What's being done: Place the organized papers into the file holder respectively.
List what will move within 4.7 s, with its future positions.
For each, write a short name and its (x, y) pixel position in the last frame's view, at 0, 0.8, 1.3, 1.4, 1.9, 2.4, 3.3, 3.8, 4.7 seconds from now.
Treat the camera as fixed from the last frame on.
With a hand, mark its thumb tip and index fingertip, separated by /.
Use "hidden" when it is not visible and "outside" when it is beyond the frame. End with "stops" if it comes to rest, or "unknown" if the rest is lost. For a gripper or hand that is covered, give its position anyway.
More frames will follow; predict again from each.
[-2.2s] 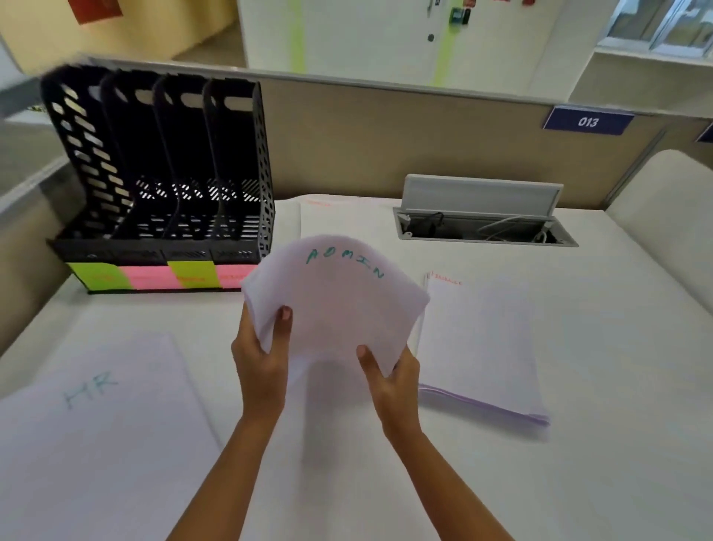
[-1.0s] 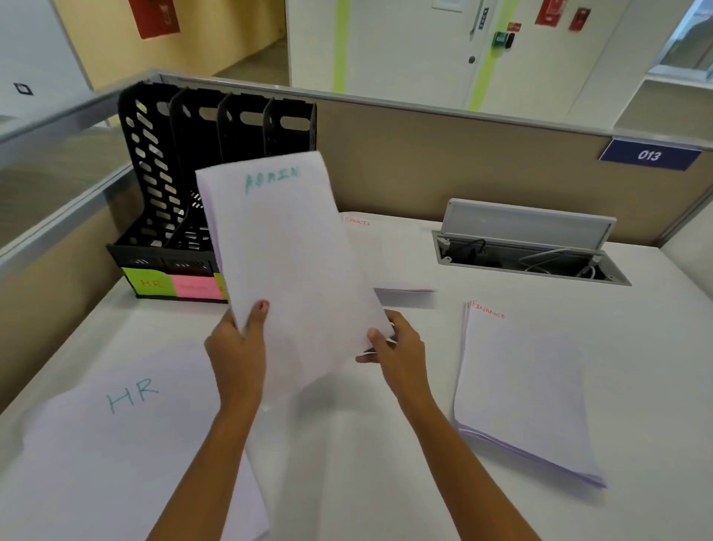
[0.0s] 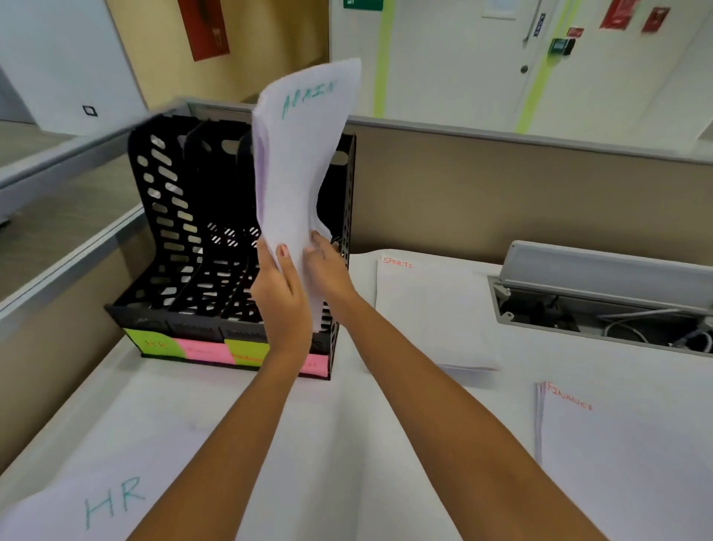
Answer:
paper stack labeled ADMIN: (294, 195) (322, 243) (321, 262) stops
paper stack labeled SPORTS: (435, 312) (435, 312) (435, 312) (435, 312) (429, 325) (444, 341) (386, 430) (101, 343) (186, 194)
left hand: (277, 244)/(263, 229) (340, 247)/(306, 207) (388, 332)/(379, 305) (384, 332)/(366, 310) (385, 359)/(386, 345) (393, 377)/(389, 354) (335, 465)/(330, 444) (82, 398)/(87, 398) (181, 229)/(170, 208)
right hand: (310, 246)/(312, 232) (334, 240)/(332, 228) (495, 352)/(522, 354) (496, 357)/(524, 364) (485, 372)/(495, 360) (484, 431)/(496, 402) (425, 457)/(426, 443) (257, 380)/(265, 322) (202, 235)/(209, 226)

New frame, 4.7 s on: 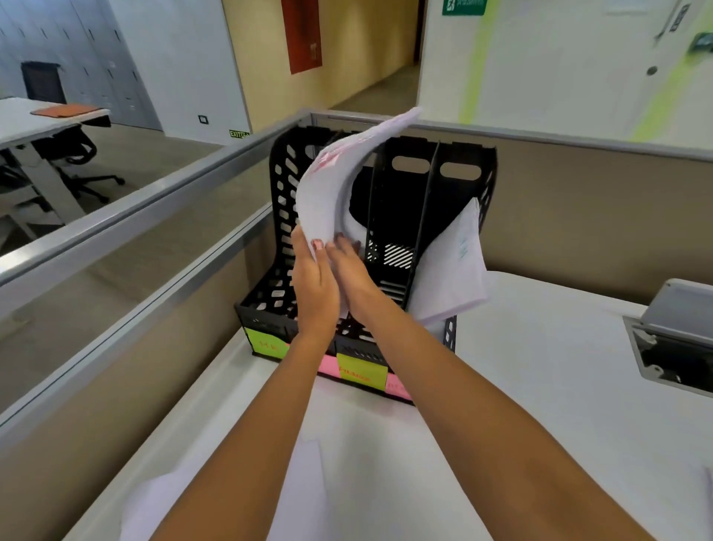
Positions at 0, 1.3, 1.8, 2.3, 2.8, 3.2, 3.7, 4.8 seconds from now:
paper stack labeled SPORTS: (331, 206) (346, 275) stops
paper stack labeled HR: (284, 502) (284, 502) outside (252, 504) (232, 395) (216, 196) (246, 178) (283, 263)
left hand: (318, 240)/(307, 218) outside outside outside (172, 486)/(176, 500) (164, 282)/(186, 285) (235, 223)/(249, 240) (383, 338)/(367, 289)
right hand: (325, 244)/(329, 235) outside outside outside/(344, 533) (319, 403)/(300, 379) (294, 221)/(290, 233) (301, 179)/(306, 152) (460, 297)/(453, 263)

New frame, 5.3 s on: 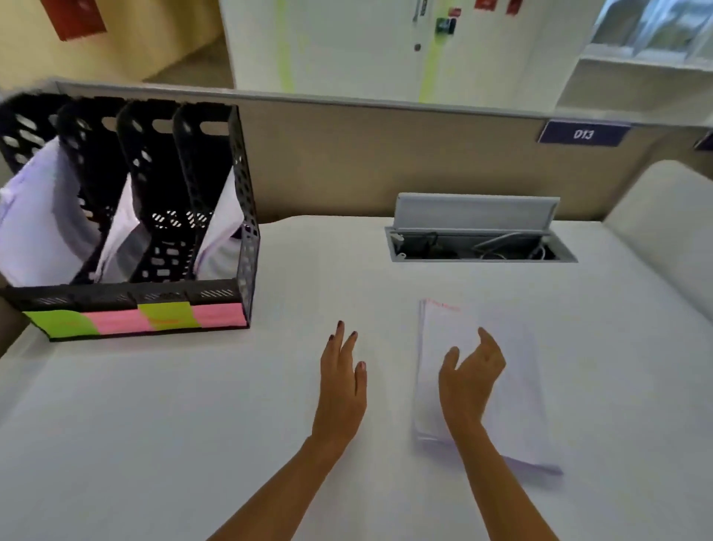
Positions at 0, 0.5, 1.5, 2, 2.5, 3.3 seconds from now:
paper stack labeled FINANCE: (485, 379) (477, 381) (304, 299) (263, 322) (64, 196) (118, 132)
left hand: (363, 360)/(357, 328) (427, 388)/(406, 360) (237, 333)/(233, 323) (229, 360)/(219, 350) (87, 280)/(91, 293) (118, 208)/(123, 223)
right hand: (458, 351)/(483, 332) (502, 405)/(539, 414) (366, 342)/(367, 335) (323, 347)/(310, 337) (170, 193)/(178, 191) (122, 109)/(127, 97)

